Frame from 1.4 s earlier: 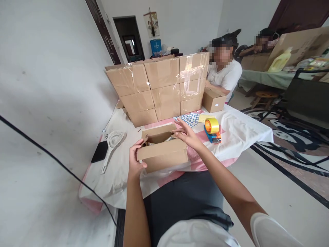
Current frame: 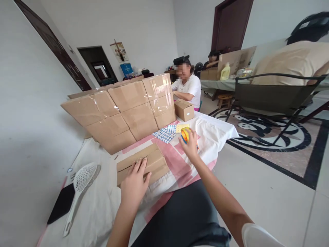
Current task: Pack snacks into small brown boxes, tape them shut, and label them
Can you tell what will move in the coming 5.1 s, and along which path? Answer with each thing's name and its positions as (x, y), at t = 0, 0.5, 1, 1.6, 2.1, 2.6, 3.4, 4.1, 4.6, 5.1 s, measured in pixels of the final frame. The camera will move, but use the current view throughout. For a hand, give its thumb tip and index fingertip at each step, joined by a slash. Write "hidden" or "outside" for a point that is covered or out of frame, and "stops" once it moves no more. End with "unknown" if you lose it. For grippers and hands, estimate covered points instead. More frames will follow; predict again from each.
small brown cardboard box: (144, 165) (141, 160) stops
tape dispenser with yellow roll: (186, 136) (187, 140) (185, 150) (182, 166) (181, 155) (181, 146) hidden (177, 137) stops
strip of clear tape: hidden hidden hidden hidden hidden (175, 168) (148, 167) (142, 177) (141, 167) (130, 149)
left hand: (147, 171)/(146, 159) (147, 163)/(143, 154) (147, 161)/(144, 153) (179, 160)/(175, 145) (175, 161)/(179, 167) (180, 169)/(178, 176) (145, 167)/(135, 159) (139, 173)/(133, 165) (137, 177)/(135, 170) (128, 159)/(128, 148)
right hand: (178, 138)/(181, 130) (183, 140)/(184, 136) (183, 144)/(182, 144) (186, 153)/(178, 155) (188, 148)/(182, 156) (190, 134)/(184, 140) unknown

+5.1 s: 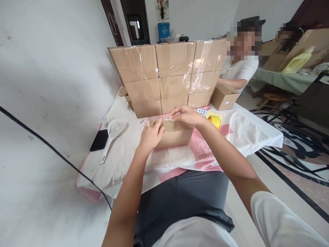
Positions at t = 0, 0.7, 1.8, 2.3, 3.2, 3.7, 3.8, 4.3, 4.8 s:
small brown cardboard box: (171, 132) (171, 132) (164, 133) (170, 128) (169, 133) stops
small blue-edged white label: hidden hidden hidden hidden hidden (190, 101) (190, 102) (197, 109) (195, 128)
strip of clear tape: (167, 119) (170, 123) (167, 126) hidden hidden hidden hidden hidden hidden
left hand: (161, 127)/(161, 117) (167, 136)/(168, 126) (165, 138)/(169, 124) (178, 121)/(180, 118) (201, 101)/(200, 104) (190, 102)/(191, 103) (189, 103)/(191, 103) (193, 111)/(194, 99) (165, 118)/(164, 119)
right hand: (169, 118)/(171, 120) (174, 114)/(176, 110) (206, 116)/(208, 111) (210, 101)/(210, 106) (211, 102)/(210, 107) unknown

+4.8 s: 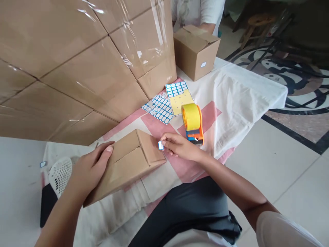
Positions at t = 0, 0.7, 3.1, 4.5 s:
small brown cardboard box: (127, 163) (132, 166) hidden (125, 108)
small blue-edged white label: (161, 145) (161, 154) hidden hidden
left hand: (109, 147)/(113, 144) (115, 149)/(119, 146) (150, 166)/(154, 163) (98, 180)/(111, 165)
right hand: (159, 142)/(164, 147) (158, 153)/(162, 156) unknown

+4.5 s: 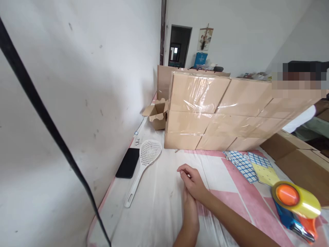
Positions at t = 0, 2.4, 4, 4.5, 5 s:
brown box with shiny taped flaps: (158, 115) (150, 105) (228, 237) (225, 232) outside
red snack packet: hidden (154, 122) (237, 233) (237, 220) (235, 239)
left hand: (190, 183)/(194, 178) (140, 107)/(138, 108) (173, 188)/(175, 192) (175, 184)/(174, 182) (189, 225)/(182, 197)
right hand: (181, 173)/(177, 175) (154, 121)/(151, 122) outside/(259, 235) (282, 232)/(288, 230) (320, 246)/(301, 225)

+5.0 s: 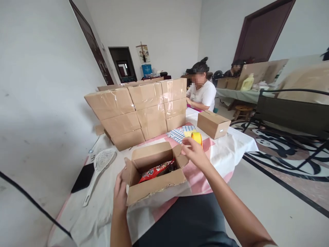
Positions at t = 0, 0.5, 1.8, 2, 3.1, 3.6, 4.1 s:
brown box with shiny taped flaps: (154, 174) (158, 172) (158, 167) stops
left hand: (128, 179)/(128, 169) (139, 191)/(136, 172) (137, 177)/(136, 171) (154, 177)/(154, 167) (163, 172)/(160, 159) (162, 170)/(156, 160) (163, 171)/(159, 161)
right hand: (178, 147)/(176, 144) (183, 152)/(169, 155) (171, 149)/(169, 148) (172, 150)/(171, 149) (195, 143)/(201, 139) (195, 145)/(196, 145) (195, 145)/(197, 147)

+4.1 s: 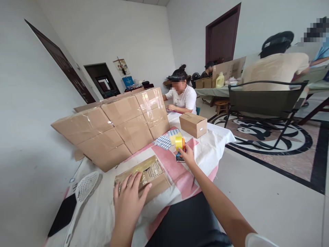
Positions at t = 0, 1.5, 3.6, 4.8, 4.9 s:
brown box with shiny taped flaps: (143, 180) (133, 177) stops
tape dispenser with yellow roll: (180, 148) (173, 165) (173, 151) (173, 147) (173, 147)
strip of clear tape: hidden hidden (130, 208) (131, 184) (120, 184)
left hand: (146, 183)/(141, 173) (170, 173)/(166, 168) (126, 214)/(121, 212) (111, 216)/(98, 210) (95, 222)/(80, 216)
right hand: (179, 148)/(181, 149) (178, 158)/(172, 162) (172, 140)/(176, 143) (123, 168)/(131, 170) (115, 167)/(121, 170)

